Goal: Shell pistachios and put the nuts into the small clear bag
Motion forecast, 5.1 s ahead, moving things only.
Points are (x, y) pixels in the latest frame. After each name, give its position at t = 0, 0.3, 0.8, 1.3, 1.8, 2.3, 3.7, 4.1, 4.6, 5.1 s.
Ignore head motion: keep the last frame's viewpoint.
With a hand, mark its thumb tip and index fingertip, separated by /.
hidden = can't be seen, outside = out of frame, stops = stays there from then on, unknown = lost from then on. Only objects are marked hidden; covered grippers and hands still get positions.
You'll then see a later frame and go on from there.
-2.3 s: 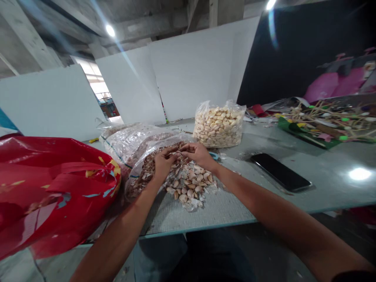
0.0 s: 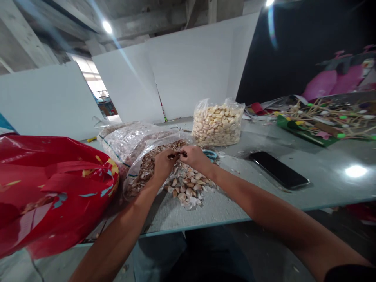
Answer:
pale pistachio nut: (178, 154) (179, 153) (174, 149) (178, 151) (178, 150) (173, 147) (178, 153) stops
left hand: (178, 155)/(179, 155) (178, 155)/(178, 152) (176, 151)/(174, 146) (178, 154)/(179, 150) (179, 154)/(179, 150) (175, 150)/(174, 146) (181, 154)/(177, 156) (173, 149)/(175, 149) (174, 151)/(176, 149) (177, 151)/(178, 154)
right hand: (182, 155)/(180, 155) (182, 154)/(180, 154) (186, 146)/(186, 149) (181, 151)/(178, 152) (182, 151)/(180, 152) (188, 148)/(184, 146) (178, 152)/(177, 151) stops

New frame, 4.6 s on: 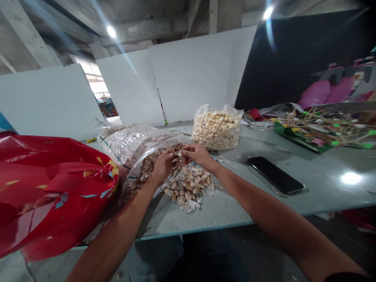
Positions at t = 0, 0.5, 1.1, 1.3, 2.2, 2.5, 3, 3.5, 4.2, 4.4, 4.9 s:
pale pistachio nut: (179, 154) (178, 154) (180, 155) (180, 155) (179, 154) (192, 136) (210, 103) hidden hidden hidden hidden
small tan pistachio nut: hidden hidden hidden hidden hidden hidden hidden (183, 152) (184, 159) stops
left hand: (174, 155)/(177, 152) (178, 154)/(178, 157) (182, 157)/(180, 159) (182, 157)/(181, 160) (173, 151)/(175, 156) (174, 151)/(175, 158) (162, 147)/(166, 158) (180, 153)/(178, 150) (185, 161)/(185, 158) (184, 161)/(184, 160) (186, 161)/(188, 160)
right hand: (180, 152)/(181, 153) (179, 153)/(180, 155) (179, 156)/(180, 156) (179, 157)/(180, 157) (180, 153)/(180, 155) (192, 132)/(192, 132) (202, 102)/(209, 104) (183, 153)/(184, 159) (185, 160)/(184, 163) (184, 161)/(184, 164) (187, 162)/(189, 172)

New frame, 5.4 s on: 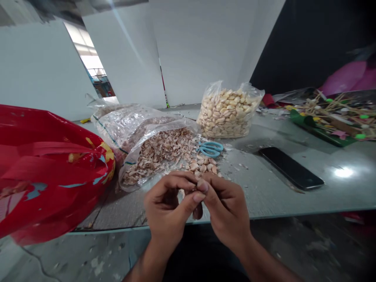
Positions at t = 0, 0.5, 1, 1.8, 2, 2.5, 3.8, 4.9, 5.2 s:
small tan pistachio nut: (197, 186) (200, 186) (200, 184) (200, 187) (200, 189) (199, 188) (200, 181) (207, 177) (193, 192)
left hand: (198, 193)/(192, 190) (202, 194)/(196, 188) (203, 191)/(199, 179) (196, 190)/(199, 184) (197, 192)/(199, 185) (196, 188)/(200, 186) (195, 181)/(198, 184) (203, 171)/(201, 166) (187, 190)/(194, 186)
right hand: (199, 184)/(201, 207) (199, 186)/(206, 209) (199, 183)/(209, 207) (201, 188)/(203, 217) (202, 189)/(204, 218) (199, 188)/(204, 215) (204, 183)/(200, 194) (211, 188)/(212, 180) (195, 204)/(191, 199)

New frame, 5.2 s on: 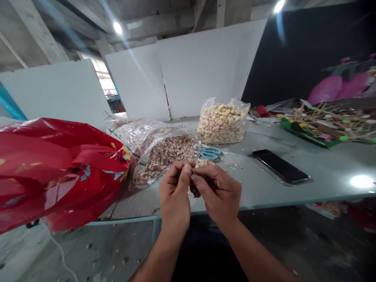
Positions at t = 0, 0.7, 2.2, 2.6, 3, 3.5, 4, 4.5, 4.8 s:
left hand: (188, 167)/(193, 168) (190, 176)/(191, 172) (165, 165)/(164, 159) (177, 142)/(183, 138) (181, 150)/(188, 148) (169, 148)/(174, 144) (184, 155)/(183, 148) (184, 154)/(184, 150) (184, 154)/(184, 152)
right hand: (193, 178)/(191, 175) (191, 172)/(191, 182) (189, 153)/(184, 153) (194, 149)/(191, 150) (191, 150)/(191, 155) (188, 150)/(189, 154) (183, 151)/(187, 160) (182, 154)/(182, 159) (182, 154)/(183, 160)

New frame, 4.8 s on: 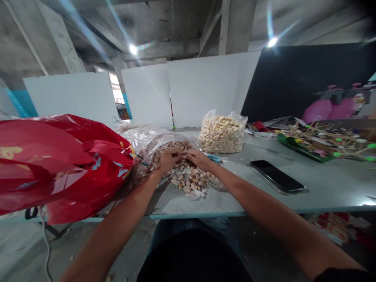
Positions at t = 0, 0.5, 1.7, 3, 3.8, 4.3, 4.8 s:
small tan pistachio nut: hidden (181, 144) (196, 185) hidden hidden hidden hidden
left hand: (187, 155)/(187, 155) (180, 142)/(181, 141) (191, 184)/(197, 180) (184, 154)/(186, 157) (184, 155)/(185, 148) (185, 155)/(184, 146) (185, 155)/(184, 149)
right hand: (185, 156)/(185, 162) (185, 149)/(183, 151) (197, 185)/(189, 185) (189, 164)/(184, 164) (186, 152)/(185, 155) (185, 152)/(185, 154) (184, 151)/(185, 160)

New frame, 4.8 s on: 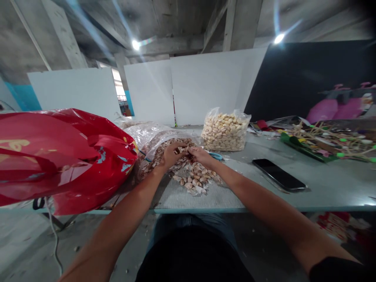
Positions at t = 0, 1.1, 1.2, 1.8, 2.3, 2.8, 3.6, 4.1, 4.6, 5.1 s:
left hand: (187, 152)/(186, 146) (177, 159)/(180, 157) (177, 159)/(179, 157) (177, 158)/(179, 156) (178, 157)/(177, 156) (187, 154)/(187, 151) (171, 154)/(176, 153) (171, 156)/(177, 152) (177, 147)/(179, 148) (187, 148)/(184, 153)
right hand: (186, 148)/(187, 156) (189, 155)/(185, 154) (189, 155)/(185, 155) (190, 155)/(186, 154) (190, 155)/(186, 154) (189, 148)/(189, 152) (192, 147)/(191, 151) (190, 149)/(189, 152) (190, 149)/(188, 150) (189, 146)/(191, 152)

